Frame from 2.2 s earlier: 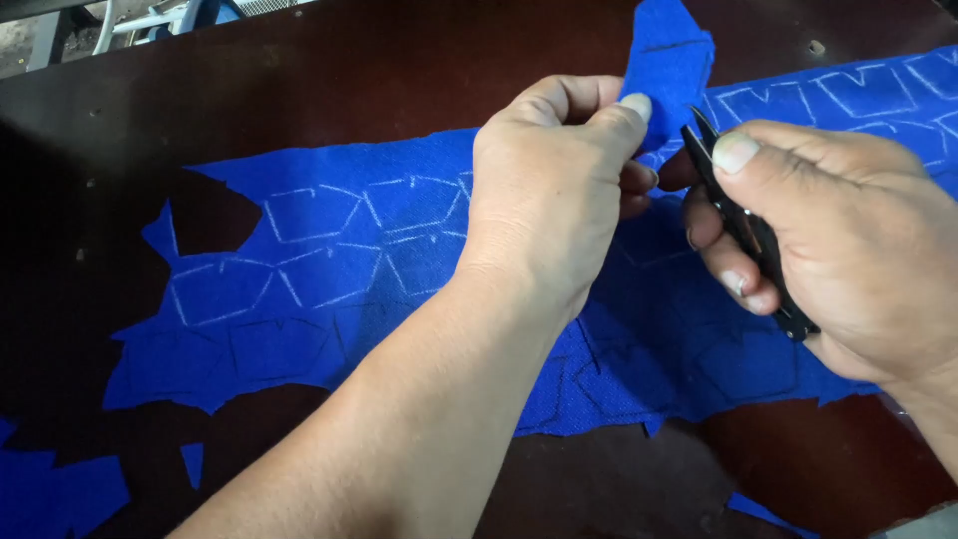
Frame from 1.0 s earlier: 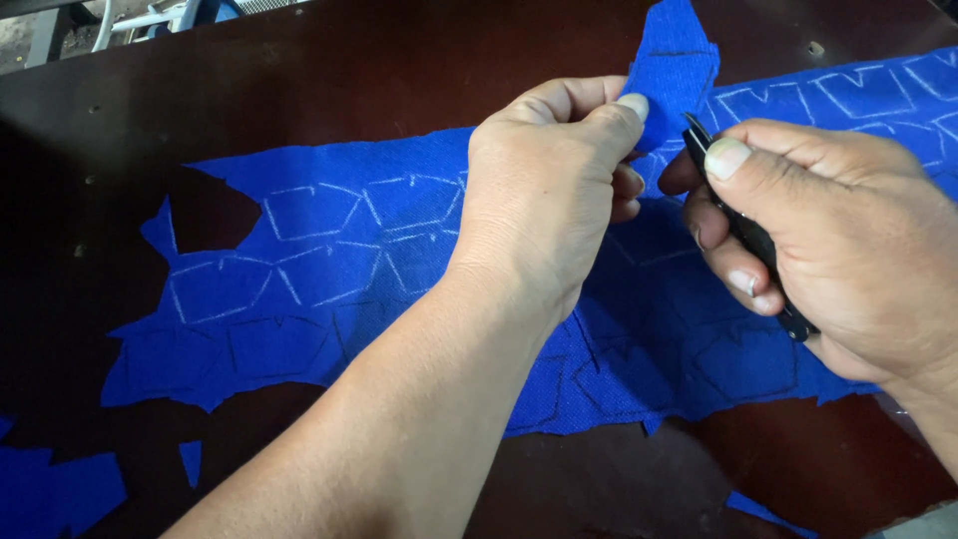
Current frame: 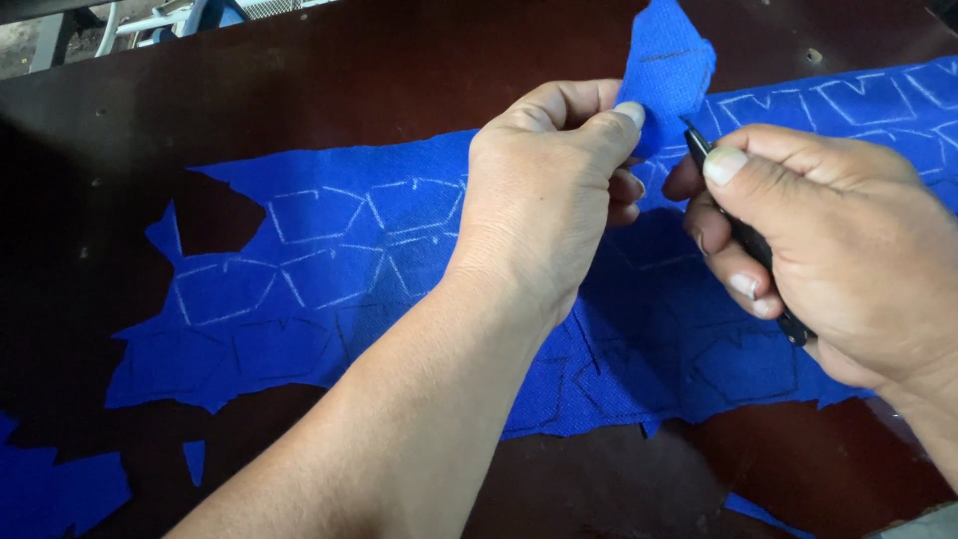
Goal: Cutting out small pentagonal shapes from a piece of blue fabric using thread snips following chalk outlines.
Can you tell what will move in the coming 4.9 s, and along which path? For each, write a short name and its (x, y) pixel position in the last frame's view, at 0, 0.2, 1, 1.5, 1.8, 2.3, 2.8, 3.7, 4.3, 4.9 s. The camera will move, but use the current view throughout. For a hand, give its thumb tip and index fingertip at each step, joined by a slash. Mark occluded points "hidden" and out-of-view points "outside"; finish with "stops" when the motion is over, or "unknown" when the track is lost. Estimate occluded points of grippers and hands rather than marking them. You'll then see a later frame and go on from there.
black thread snips: (745, 234) (762, 220) (790, 208) (755, 223) (745, 227) (749, 224) (753, 224) (749, 224) stops
small blue fabric piece: (668, 75) (666, 82) (671, 137) (652, 127) (653, 123) (664, 123) stops
left hand: (637, 105)/(650, 102) (648, 120)/(631, 130) (657, 138)/(648, 139) (647, 120)/(639, 130) (644, 141)/(644, 117) (668, 122)/(665, 128) (684, 130)/(667, 147) (678, 121)/(674, 149) (685, 124)/(674, 166) (685, 133)/(679, 166)
right hand: (712, 155)/(673, 197) (769, 109)/(699, 175) (795, 123)/(708, 125) (756, 152)/(689, 164) (732, 151)/(692, 210) (738, 150)/(694, 182) (736, 148)/(721, 200) (725, 152)/(707, 203) (716, 156)/(701, 200) (719, 157)/(704, 201)

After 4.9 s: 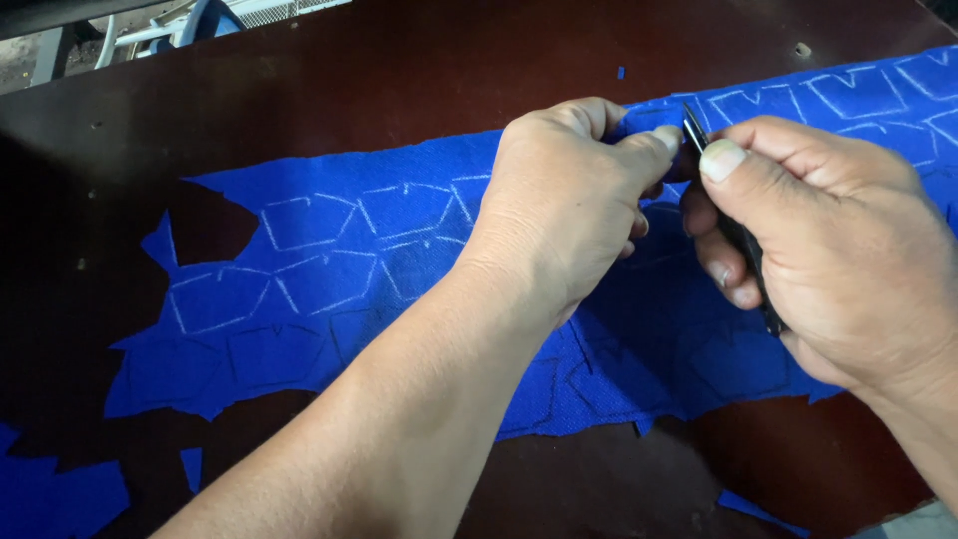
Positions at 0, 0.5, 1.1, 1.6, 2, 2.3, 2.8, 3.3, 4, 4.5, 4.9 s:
black thread snips: (733, 225) (734, 223) (741, 219) (786, 183) (776, 198) (790, 191) (782, 197) (751, 226) stops
small blue fabric piece: (653, 121) (657, 125) (659, 120) (679, 148) (680, 151) (698, 145) (679, 117) (666, 110) (667, 117) stops
left hand: (669, 131)/(663, 164) (683, 135)/(653, 172) (677, 131)/(663, 166) (701, 164)/(679, 157) (670, 184)/(682, 172) (686, 148)/(678, 159) (691, 134)/(647, 163) (670, 116)/(624, 154) (675, 129)/(637, 157) (683, 126)/(643, 163) (679, 133)/(637, 161)
right hand: (704, 154)/(690, 198) (704, 154)/(690, 198) (710, 153)/(699, 184) (714, 159)/(742, 141) (714, 160)/(712, 135) (716, 169)/(750, 136) (747, 123)/(735, 151) (731, 144)/(710, 204) (715, 139)/(719, 201) (718, 139)/(713, 190) (719, 139)/(712, 190)

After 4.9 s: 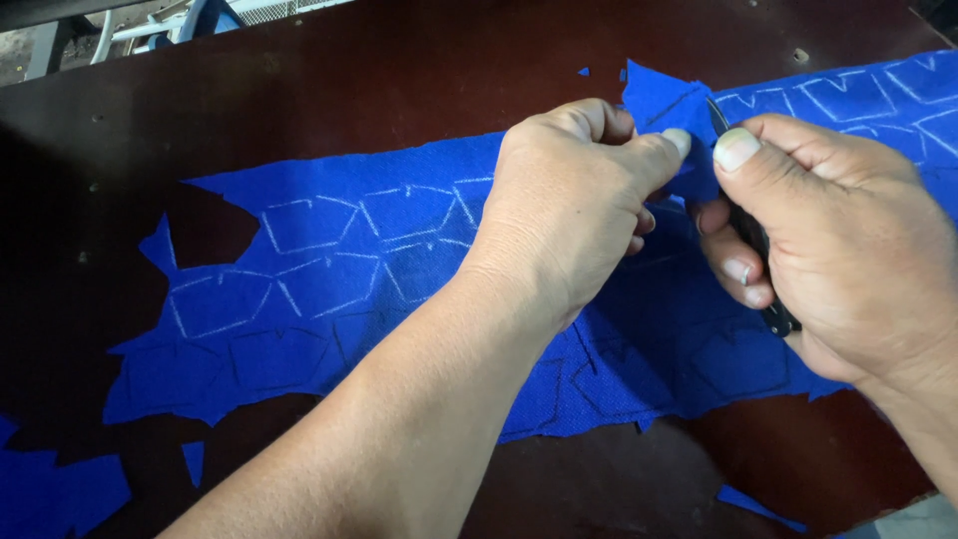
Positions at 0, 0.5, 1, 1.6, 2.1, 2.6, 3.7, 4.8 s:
black thread snips: (748, 225) (751, 224) (754, 223) (752, 221) (755, 215) (804, 190) (806, 184) (743, 217)
small blue fabric piece: (672, 120) (680, 128) (681, 128) (684, 130) (677, 132) (703, 117) (718, 134) (675, 100)
left hand: (680, 135)/(639, 163) (689, 140)/(644, 168) (693, 135)/(653, 171) (695, 141)/(652, 169) (685, 145)/(656, 175) (683, 162)/(681, 167) (716, 141)/(682, 163) (656, 101)/(644, 135)
right hand: (717, 141)/(710, 192) (721, 140)/(720, 195) (728, 131)/(736, 194) (720, 134)/(712, 189) (734, 131)/(729, 188) (760, 124)/(762, 135) (738, 145)/(777, 151) (718, 138)/(678, 191)

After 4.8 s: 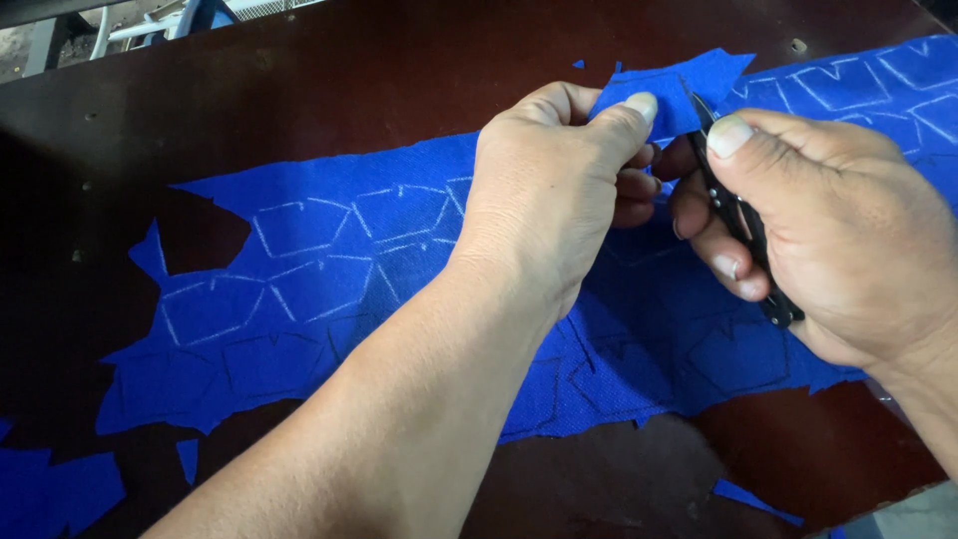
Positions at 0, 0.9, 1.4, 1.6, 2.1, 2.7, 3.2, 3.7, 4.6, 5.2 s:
black thread snips: (739, 210) (741, 213) (742, 216) (741, 217) (742, 218) (742, 219) (791, 183) (759, 199) (738, 215) (736, 217)
small blue fabric piece: (669, 93) (676, 95) (685, 106) (685, 108) (684, 111) (676, 119) (687, 145) (647, 102) stops
left hand: (650, 94)/(638, 129) (680, 110)/(659, 139) (688, 117)/(650, 157) (689, 121)/(655, 159) (686, 115)/(644, 164) (684, 117)/(664, 155) (723, 147)/(682, 158) (651, 111)/(637, 141) (657, 98)/(642, 137) (657, 106)/(638, 147)
right hand: (714, 130)/(674, 185) (713, 129)/(708, 200) (712, 133)/(706, 202) (709, 137)/(721, 204) (710, 135)/(710, 201) (709, 134)/(708, 206) (724, 150)/(747, 133) (756, 130)/(721, 160) (724, 138)/(688, 203) (712, 144)/(709, 212)

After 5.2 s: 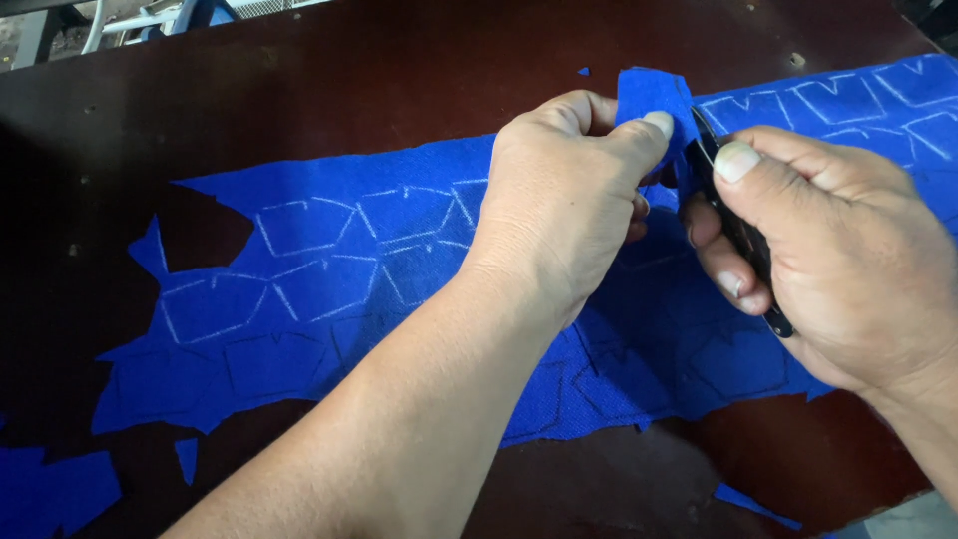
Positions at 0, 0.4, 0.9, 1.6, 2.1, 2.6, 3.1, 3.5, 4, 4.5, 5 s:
small blue fabric piece: (656, 108) (661, 108) (662, 113) (673, 119) (679, 122) (688, 128) (687, 132) (689, 136) (689, 135) (682, 136) (675, 133)
left hand: (664, 114)/(645, 154) (672, 116)/(634, 163) (674, 116)/(650, 161) (675, 102)/(653, 156) (676, 107)/(655, 152) (690, 107)/(657, 154) (687, 88)/(659, 147) (688, 108)/(664, 154) (677, 114)/(668, 150) (664, 114)/(667, 154) (681, 108)/(659, 144)
right hand: (716, 152)/(712, 219) (714, 148)/(714, 220) (716, 152)/(706, 206) (713, 152)/(701, 207) (719, 151)/(704, 205) (723, 143)/(713, 198) (719, 145)/(707, 193) (720, 147)/(713, 196) (733, 139)/(718, 205) (740, 140)/(715, 208) (729, 141)/(733, 211)

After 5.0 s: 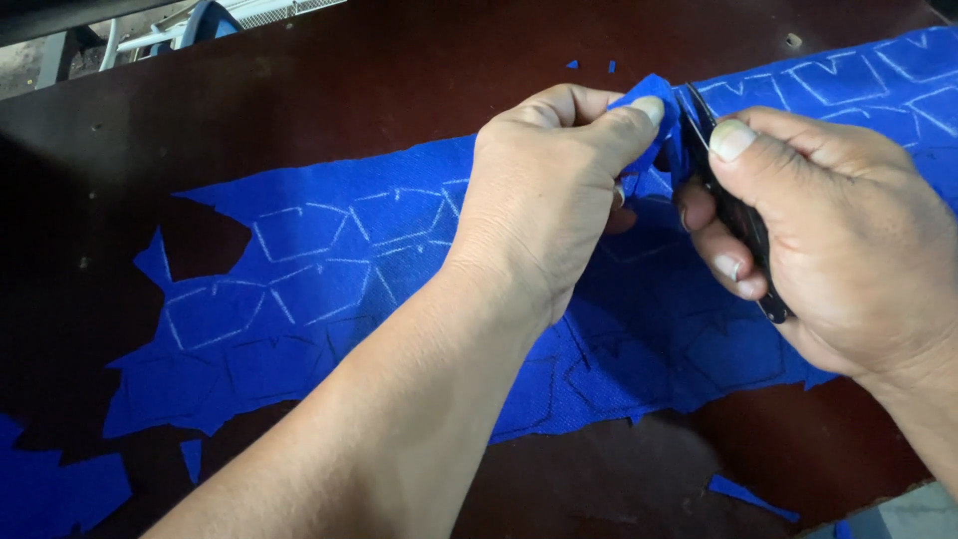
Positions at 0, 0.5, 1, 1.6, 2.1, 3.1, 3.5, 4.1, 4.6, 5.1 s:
black thread snips: (735, 210) (726, 211) (729, 209) (727, 210) (727, 211) (740, 197) (751, 185) (689, 164) (611, 188) (510, 235)
small blue fabric piece: (654, 123) (653, 123) (654, 119) (657, 117) (656, 118) (656, 122) (592, 96) (205, 152) outside outside
left hand: (660, 98)/(639, 135) (660, 110)/(645, 148) (656, 111)/(648, 147) (663, 118)/(653, 149) (663, 123)/(641, 155) (655, 104)/(646, 141) (595, 124)/(581, 85) (195, 186)/(186, 142) outside outside
right hand: (714, 128)/(720, 199) (703, 133)/(696, 205) (709, 133)/(708, 205) (701, 135)/(689, 203) (701, 137)/(687, 199) (729, 126)/(703, 179) (720, 136)/(709, 92) (659, 182)/(639, 147) (569, 213)/(572, 141) (471, 266)/(468, 199)

